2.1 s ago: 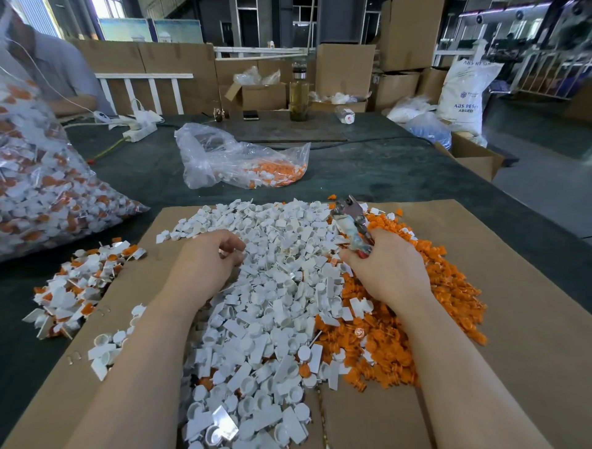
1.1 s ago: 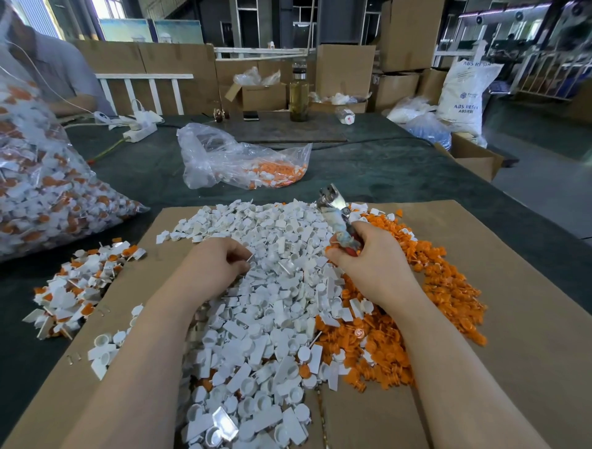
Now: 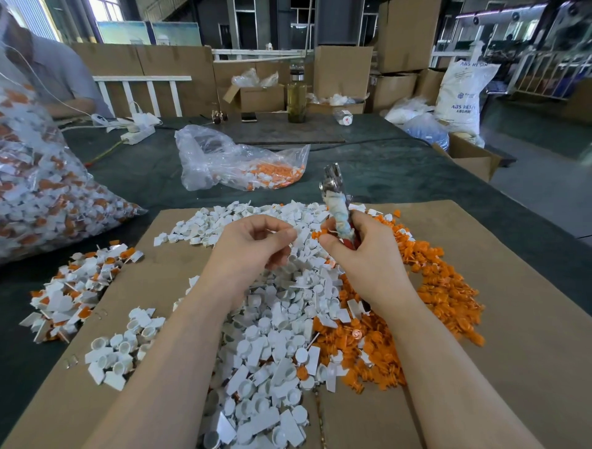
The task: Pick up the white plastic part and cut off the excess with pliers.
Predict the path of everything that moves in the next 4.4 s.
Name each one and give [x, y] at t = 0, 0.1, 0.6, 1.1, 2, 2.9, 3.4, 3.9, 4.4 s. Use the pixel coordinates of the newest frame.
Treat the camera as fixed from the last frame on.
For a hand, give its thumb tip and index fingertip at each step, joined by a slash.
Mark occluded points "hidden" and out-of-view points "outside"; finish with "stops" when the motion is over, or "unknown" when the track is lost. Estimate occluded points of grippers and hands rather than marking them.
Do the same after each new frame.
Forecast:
pliers with taped red handles: [340, 215] [342, 215] [341, 213] [339, 213] [329, 216] [338, 211] [339, 212] [321, 236] [323, 231]
white plastic part: [294, 232] [297, 234] [300, 228] [310, 226] [311, 231] [305, 222] [306, 223] [280, 213] [283, 214]
small orange plastic piece: [316, 235] [317, 234] [316, 231] [321, 226] [318, 228] [315, 223] [317, 224] [291, 211] [295, 213]
left hand: [295, 233]/[293, 235] [298, 237]/[296, 238] [305, 237]/[295, 225] [316, 231]/[314, 220] [322, 229]/[319, 226] [314, 224]/[309, 217] [313, 223]/[311, 219] [289, 217]/[286, 209] [293, 217]/[287, 209]
right hand: [320, 233]/[324, 227] [320, 232]/[326, 227] [319, 230]/[325, 224] [322, 229]/[328, 224] [325, 241]/[326, 239] [318, 225]/[323, 228] [318, 226]/[321, 233] [308, 265]/[308, 261] [307, 254]/[315, 259]

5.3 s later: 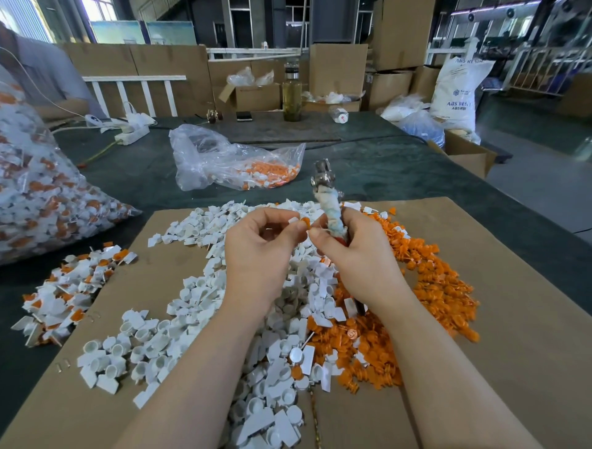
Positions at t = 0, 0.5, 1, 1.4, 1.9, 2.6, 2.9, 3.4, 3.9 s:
pliers with taped red handles: [331, 211] [317, 232] [312, 235] [314, 233] [339, 216] [346, 237] [350, 252] [342, 256] [340, 244]
white plastic part: [294, 220] [273, 209] [271, 209] [272, 207] [246, 211] hidden hidden hidden hidden
small orange plastic piece: [305, 221] [285, 207] [281, 206] [283, 205] [255, 213] hidden hidden hidden hidden
white plastic part: hidden hidden hidden hidden hidden hidden hidden [244, 250] [266, 234]
left hand: [302, 222]/[299, 217] [284, 211]/[278, 203] [283, 212]/[277, 204] [282, 214]/[276, 205] [246, 216]/[243, 205] [149, 257]/[137, 246] [246, 254]/[229, 258] [243, 251]/[246, 245] [263, 241]/[267, 234]
right hand: [310, 226]/[314, 229] [304, 264]/[305, 258] [305, 265]/[302, 267] [308, 262]/[304, 261] [330, 239]/[335, 246] [350, 256]/[357, 261] [359, 265]/[370, 269] [352, 272]/[359, 272] [345, 260]/[351, 261]

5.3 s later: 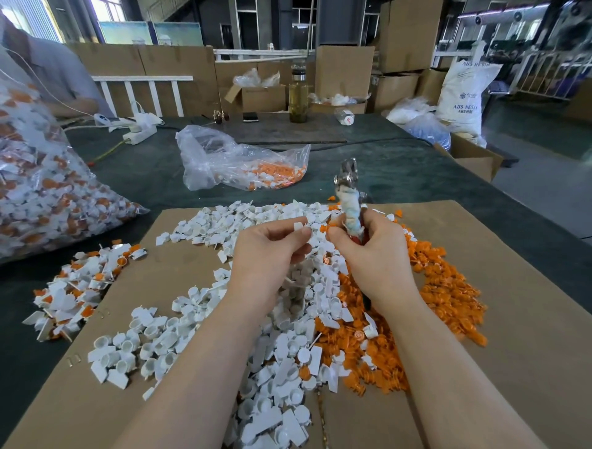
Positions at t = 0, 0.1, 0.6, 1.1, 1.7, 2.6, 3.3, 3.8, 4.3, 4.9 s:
pliers with taped red handles: [351, 208] [347, 209] [340, 214] [339, 214] [341, 216] [325, 238] [318, 239] [331, 232] [330, 235] [306, 236]
white plastic part: [300, 227] [302, 227] [310, 225] [315, 228] [296, 219] [285, 211] [281, 209] [189, 219] hidden hidden
small orange plastic piece: [324, 229] [321, 229] [319, 225] [323, 228] [307, 220] [295, 211] [292, 209] [198, 220] hidden hidden
left hand: [309, 229]/[308, 220] [310, 230]/[310, 221] [315, 227]/[313, 224] [320, 231]/[324, 227] [303, 223]/[300, 220] [292, 217]/[289, 212] [288, 211]/[288, 211] [196, 219]/[190, 214] [133, 229]/[129, 224] [316, 245]/[312, 232]
right hand: [329, 225]/[335, 228] [327, 226]/[331, 226] [322, 228]/[335, 229] [323, 228]/[331, 230] [327, 247]/[325, 237] [315, 269]/[309, 266] [319, 269]/[311, 267] [327, 257]/[335, 255] [325, 256]/[342, 255] [310, 268]/[310, 234]

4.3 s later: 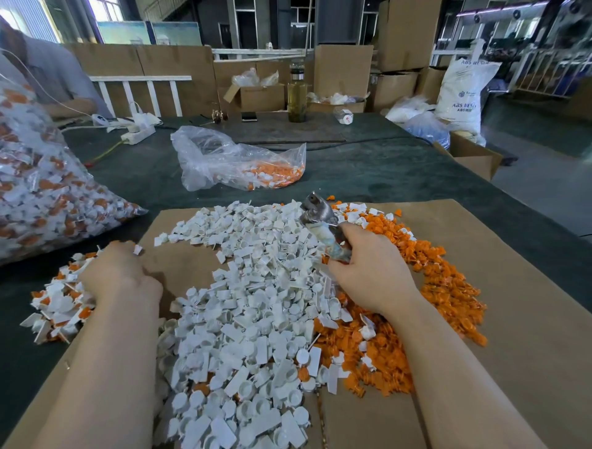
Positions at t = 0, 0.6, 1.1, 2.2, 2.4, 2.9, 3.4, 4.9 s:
pliers with taped red handles: [328, 235] [304, 236] [346, 220] [356, 244] [356, 245] [356, 244] [353, 211] [339, 199]
white plastic part: hidden hidden hidden [260, 262] [272, 252] [287, 251] [294, 229] [316, 223]
left hand: [129, 229]/[127, 225] [314, 245]/[310, 232] [248, 249]/[222, 238] [267, 271]/[265, 258] [280, 263]/[276, 245] [286, 256]/[294, 249] [299, 230]/[297, 228] [321, 223]/[324, 220]
right hand: [323, 257]/[340, 256] [308, 268]/[309, 234] [358, 243]/[365, 245] [375, 269]/[379, 271] [373, 266]/[379, 267] [376, 266]/[380, 270] [349, 239]/[346, 237] [325, 219]/[332, 226]

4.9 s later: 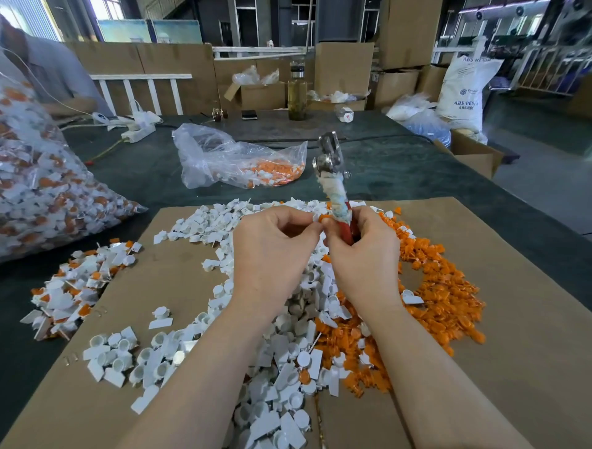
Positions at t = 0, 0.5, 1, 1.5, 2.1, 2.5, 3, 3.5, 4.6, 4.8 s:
pliers with taped red handles: [338, 196] [326, 197] [325, 210] [313, 231] [303, 229] [329, 216] [359, 216] [353, 235] [354, 203] [354, 198]
white plastic part: [314, 220] [304, 220] [277, 207] [265, 201] [260, 200] [158, 236] hidden hidden hidden hidden
small orange plastic piece: [324, 218] [313, 221] [289, 206] [276, 200] [271, 199] [165, 231] hidden hidden hidden hidden
left hand: [319, 221]/[322, 218] [312, 217]/[308, 219] [285, 211]/[283, 209] [273, 205]/[271, 203] [267, 204]/[267, 203] [170, 233]/[178, 225] [143, 243]/[148, 237] [214, 269]/[215, 266] [292, 236]/[296, 231] [304, 237]/[302, 232]
right hand: [324, 216]/[330, 223] [318, 223]/[314, 227] [317, 253]/[318, 248] [308, 271]/[315, 258] [312, 258]/[318, 263] [332, 241]/[340, 248] [361, 236]/[364, 250] [358, 252]/[368, 264] [343, 236]/[345, 234] [337, 229]/[339, 224]

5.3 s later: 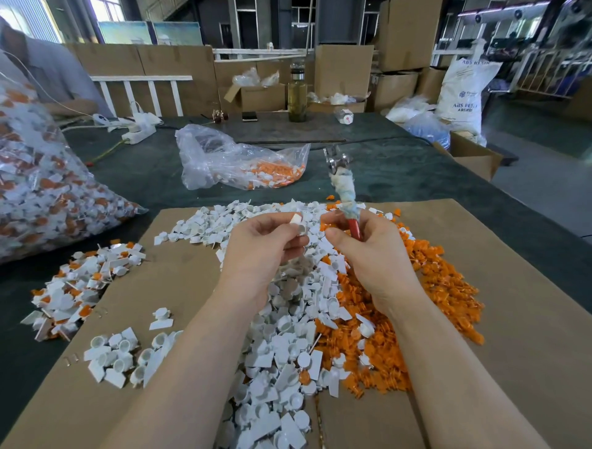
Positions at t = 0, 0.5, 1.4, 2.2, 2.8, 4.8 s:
pliers with taped red handles: [346, 193] [339, 195] [336, 193] [328, 194] [310, 229] [350, 234]
white plastic part: [297, 220] [307, 220] [316, 224] [298, 220] [267, 205] hidden
small orange plastic piece: [325, 227] [318, 223] [323, 223] [308, 223] [277, 204] hidden
left hand: [297, 226]/[297, 219] [310, 224]/[305, 222] [317, 226]/[322, 220] [307, 220]/[301, 221] [273, 209]/[271, 208] [169, 221]/[176, 221]
right hand: [326, 226]/[323, 218] [323, 221]/[326, 212] [322, 222]/[334, 211] [317, 227]/[320, 220] [306, 265]/[314, 261] [355, 257]/[364, 268]

